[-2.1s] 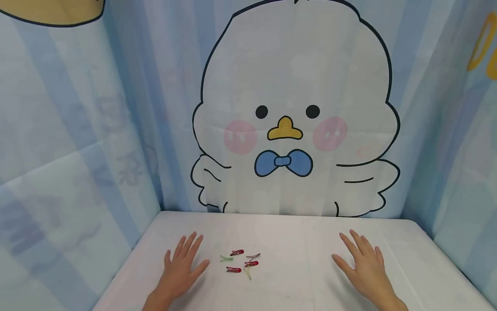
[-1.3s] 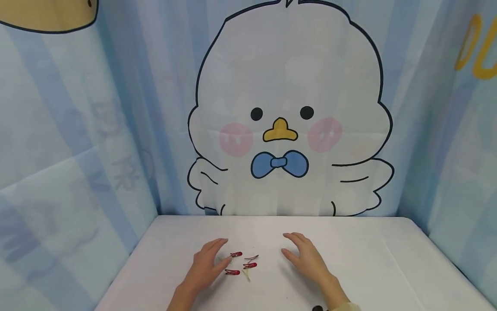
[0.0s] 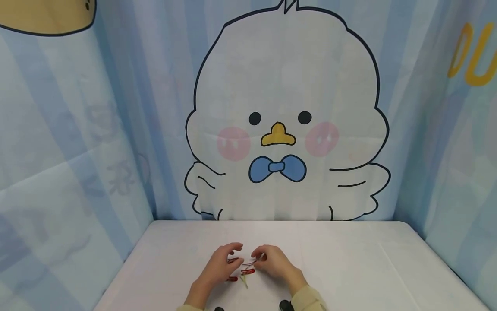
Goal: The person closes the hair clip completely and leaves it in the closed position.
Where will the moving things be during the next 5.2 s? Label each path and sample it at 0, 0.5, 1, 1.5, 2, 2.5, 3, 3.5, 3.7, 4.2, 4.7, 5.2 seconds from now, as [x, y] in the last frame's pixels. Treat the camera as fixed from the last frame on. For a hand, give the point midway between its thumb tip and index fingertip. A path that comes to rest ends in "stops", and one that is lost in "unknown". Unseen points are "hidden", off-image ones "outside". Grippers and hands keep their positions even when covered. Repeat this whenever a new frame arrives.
red snap hair clip: [250, 263] [251, 262] [255, 258] [260, 258] [262, 259] stops
left hand: [245, 251] [245, 251] [248, 249] [254, 248] [258, 251] [262, 254] stops
right hand: [255, 260] [257, 261] [260, 257] [264, 257] [267, 258] [270, 258] [269, 255] [269, 254] [269, 254] [268, 255] stops

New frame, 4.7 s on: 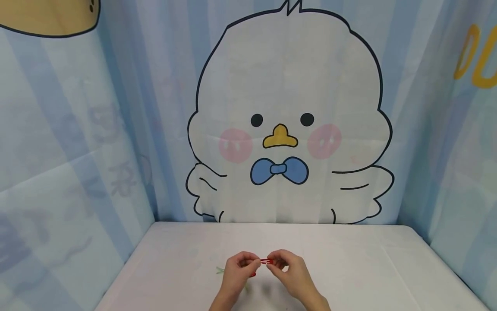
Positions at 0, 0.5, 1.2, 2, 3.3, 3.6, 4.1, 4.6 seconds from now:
red snap hair clip: [266, 261] [266, 261] [281, 254] [297, 248] [309, 257] stops
red snap hair clip: [233, 282] [233, 282] [233, 282] [233, 282] [233, 282] [233, 282] [232, 277] [231, 265]
left hand: [261, 258] [263, 259] [255, 259] [235, 266] [228, 277] [228, 278] [227, 273] [228, 264]
right hand: [269, 261] [270, 261] [285, 255] [301, 248] [313, 255] [313, 255] [315, 251] [318, 246]

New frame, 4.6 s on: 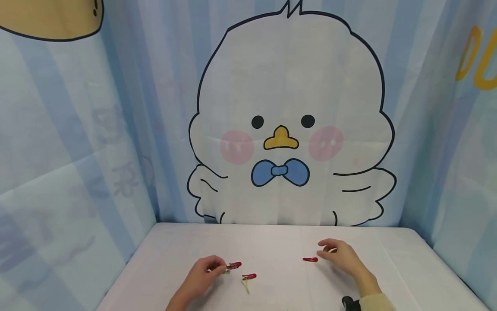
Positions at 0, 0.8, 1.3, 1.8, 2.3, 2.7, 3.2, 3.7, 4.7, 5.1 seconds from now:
red snap hair clip: [231, 266] [247, 260] [257, 257] [262, 258] [268, 259] stops
left hand: [228, 265] [243, 257] [252, 255] [257, 255] [262, 255] [266, 256] stops
right hand: [318, 248] [310, 241] [302, 241] [290, 245] [281, 248] [276, 255] [276, 256] [278, 254] [277, 258] [275, 257]

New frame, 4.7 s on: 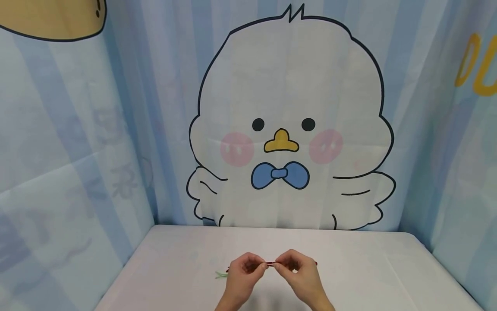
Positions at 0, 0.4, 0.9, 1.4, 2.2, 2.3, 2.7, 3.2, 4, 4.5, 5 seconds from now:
red snap hair clip: [270, 263] [271, 264] [270, 266] [272, 265] [275, 262] [277, 262] [286, 261] [295, 259] [309, 261] [311, 266] [313, 271]
left hand: [267, 260] [267, 261] [265, 262] [266, 261] [261, 260] [258, 259] [243, 254] [229, 256] [222, 262] [219, 268] [219, 270]
right hand: [277, 262] [275, 261] [273, 265] [274, 265] [279, 262] [281, 261] [290, 260] [299, 258] [312, 261] [314, 265] [317, 267]

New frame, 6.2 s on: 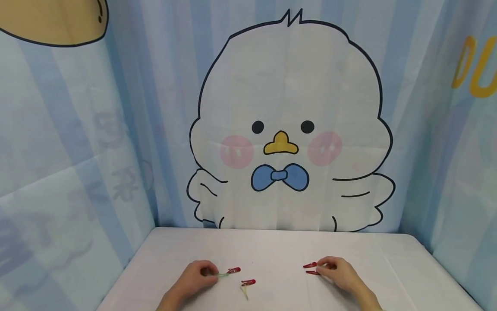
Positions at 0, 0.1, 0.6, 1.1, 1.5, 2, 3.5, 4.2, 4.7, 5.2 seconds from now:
light green snap hair clip: [223, 275] [223, 274] [222, 269] [226, 264] [236, 264] [250, 269] [273, 271] stops
left hand: [219, 273] [219, 272] [219, 268] [225, 263] [233, 263] [246, 266] [270, 266] stops
right hand: [318, 265] [318, 264] [319, 260] [316, 258] [310, 257] [301, 256] [280, 269] stops

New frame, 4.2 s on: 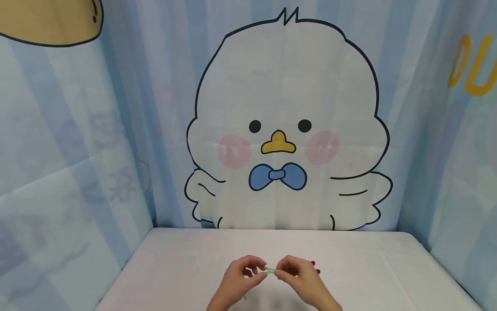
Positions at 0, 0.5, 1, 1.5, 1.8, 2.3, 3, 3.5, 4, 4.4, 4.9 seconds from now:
light green snap hair clip: [270, 270] [270, 271] [268, 271] [269, 269] [270, 270] [272, 268] [278, 262] [291, 259] [302, 261] [308, 268] [311, 276]
left hand: [268, 266] [267, 266] [266, 267] [265, 265] [262, 264] [265, 264] [249, 257] [233, 255] [228, 258] [228, 262] [229, 269]
right hand: [276, 269] [276, 269] [276, 270] [274, 268] [272, 269] [274, 268] [283, 262] [295, 260] [306, 261] [311, 268] [315, 274]

